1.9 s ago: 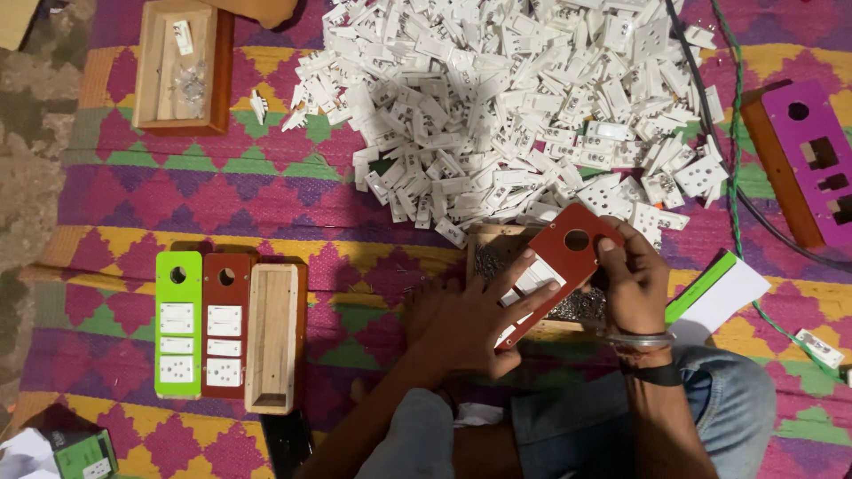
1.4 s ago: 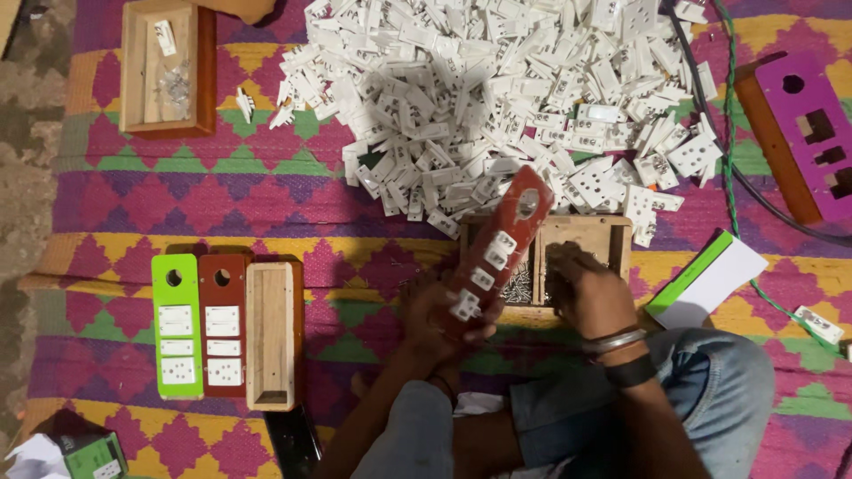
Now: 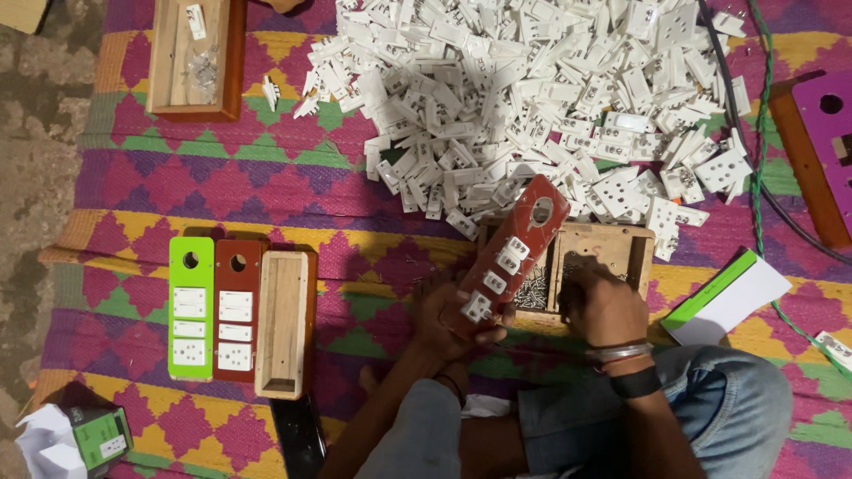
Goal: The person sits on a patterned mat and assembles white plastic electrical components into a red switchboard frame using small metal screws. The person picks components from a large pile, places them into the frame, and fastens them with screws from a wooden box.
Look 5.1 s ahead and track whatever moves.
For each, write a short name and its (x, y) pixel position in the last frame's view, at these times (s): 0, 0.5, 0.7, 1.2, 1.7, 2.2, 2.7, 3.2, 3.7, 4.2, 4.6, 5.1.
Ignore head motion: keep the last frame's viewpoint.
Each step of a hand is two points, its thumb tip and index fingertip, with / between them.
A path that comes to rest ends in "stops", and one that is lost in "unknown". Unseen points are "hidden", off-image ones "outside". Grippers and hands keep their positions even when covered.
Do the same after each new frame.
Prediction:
left hand: (460, 293)/(505, 274) (466, 297)/(509, 276) (467, 299)/(509, 275) (460, 286)/(505, 277) (453, 280)/(500, 267) (454, 280)/(497, 270) (463, 279)/(501, 272) (468, 292)/(509, 283) (469, 298)/(514, 278) (471, 300)/(491, 288) (483, 308)/(476, 294) (477, 299)/(473, 288)
right hand: (575, 296)/(573, 275) (542, 282)/(536, 274) (538, 280)/(530, 273) (530, 276)/(528, 267) (534, 303)/(527, 274) (537, 302)/(523, 286) (568, 289)/(572, 273) (552, 263)/(545, 259) (547, 264)/(541, 262) (540, 265)/(545, 261) (544, 251)/(546, 256) (548, 252)/(547, 257)

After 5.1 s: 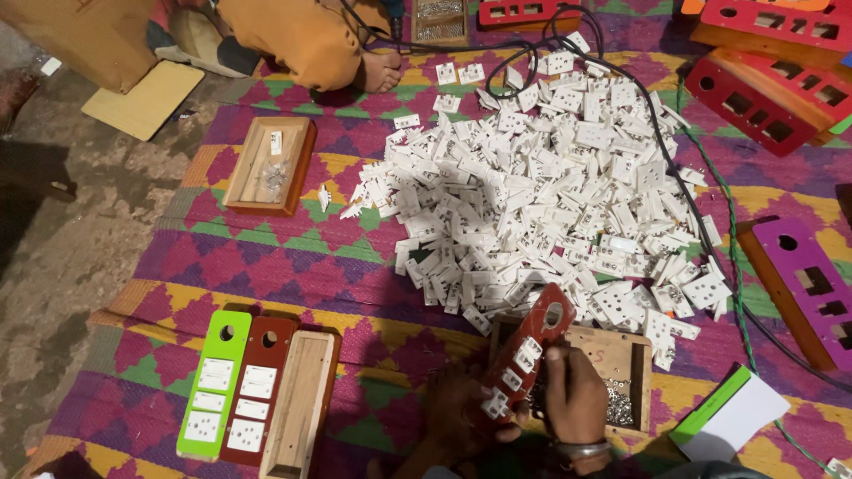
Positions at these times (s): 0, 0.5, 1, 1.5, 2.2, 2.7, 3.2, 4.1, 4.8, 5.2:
red switchboard faceplate with white switches: (523, 359) (521, 356) (507, 344) (503, 343) (526, 360) (530, 364) (541, 369) (550, 371) (545, 361) (547, 358)
left hand: (484, 394)/(480, 383) (478, 392)/(501, 381) (458, 373)/(501, 361) (459, 372)/(500, 356) (484, 398)/(523, 377) (497, 421)/(490, 410) (501, 418)/(498, 382) (483, 417)/(472, 381) (507, 416)/(529, 359) (505, 410)/(527, 359)
right hand: (554, 352)/(553, 357) (548, 356)/(555, 358) (535, 375)/(532, 349) (549, 374)/(538, 356) (575, 396)/(572, 379) (575, 402)/(577, 388) (576, 376)/(576, 366) (568, 360)/(574, 359) (591, 382)/(596, 368) (587, 396)/(587, 383)

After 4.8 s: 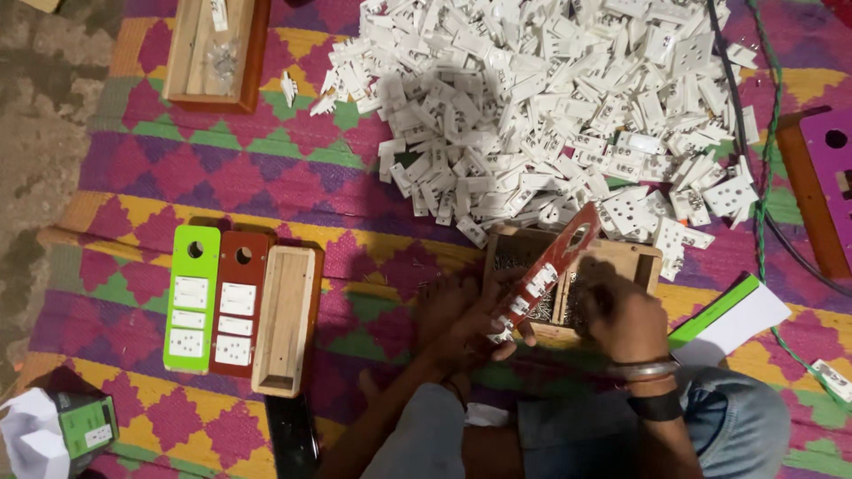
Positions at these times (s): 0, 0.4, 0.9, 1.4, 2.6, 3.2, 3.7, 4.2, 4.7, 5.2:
left hand: (501, 327)/(525, 271) (499, 322)/(523, 272) (507, 320)/(526, 270) (518, 325)/(529, 274) (523, 330)/(528, 270) (521, 331)/(530, 271) (527, 324)/(527, 271) (523, 326)/(526, 269) (524, 327)/(529, 270) (530, 333)/(535, 279)
right hand: (585, 292)/(592, 279) (579, 305)/(580, 293) (565, 292)/(564, 283) (552, 292)/(550, 281) (546, 289)/(556, 278) (550, 288)/(560, 279) (546, 289)/(555, 278) (545, 286)/(552, 276) (555, 273)/(576, 270) (553, 280)/(578, 273)

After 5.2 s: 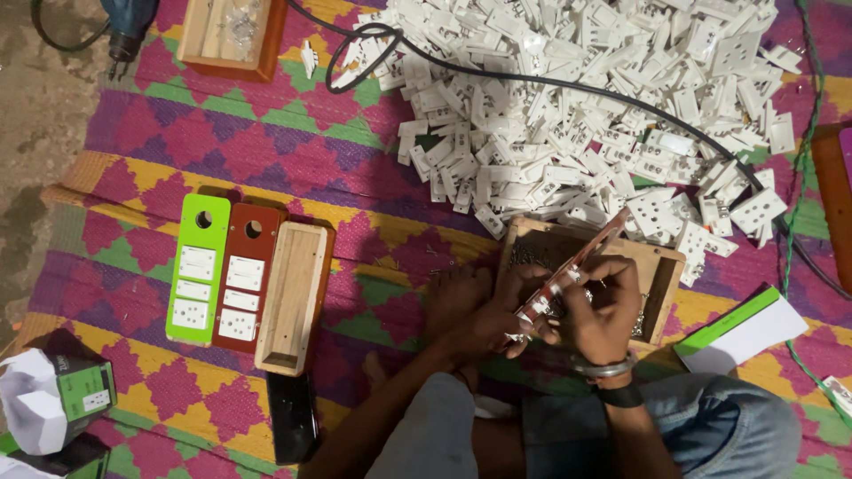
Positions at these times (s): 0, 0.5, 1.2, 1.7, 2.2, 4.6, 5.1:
red switchboard faceplate with white switches: (564, 275) (566, 274) (590, 282) (542, 267) (312, 275) (300, 302) (300, 302)
left hand: (536, 329)/(545, 275) (535, 325)/(545, 275) (519, 349)/(553, 302) (515, 305)/(498, 234) (358, 286)/(286, 272) unknown
right hand: (565, 278)/(591, 273) (569, 280)/(597, 272) (641, 269)/(638, 258) (594, 273)/(585, 276) (632, 229)/(615, 211) (600, 274)/(591, 252) (406, 292)/(364, 306)

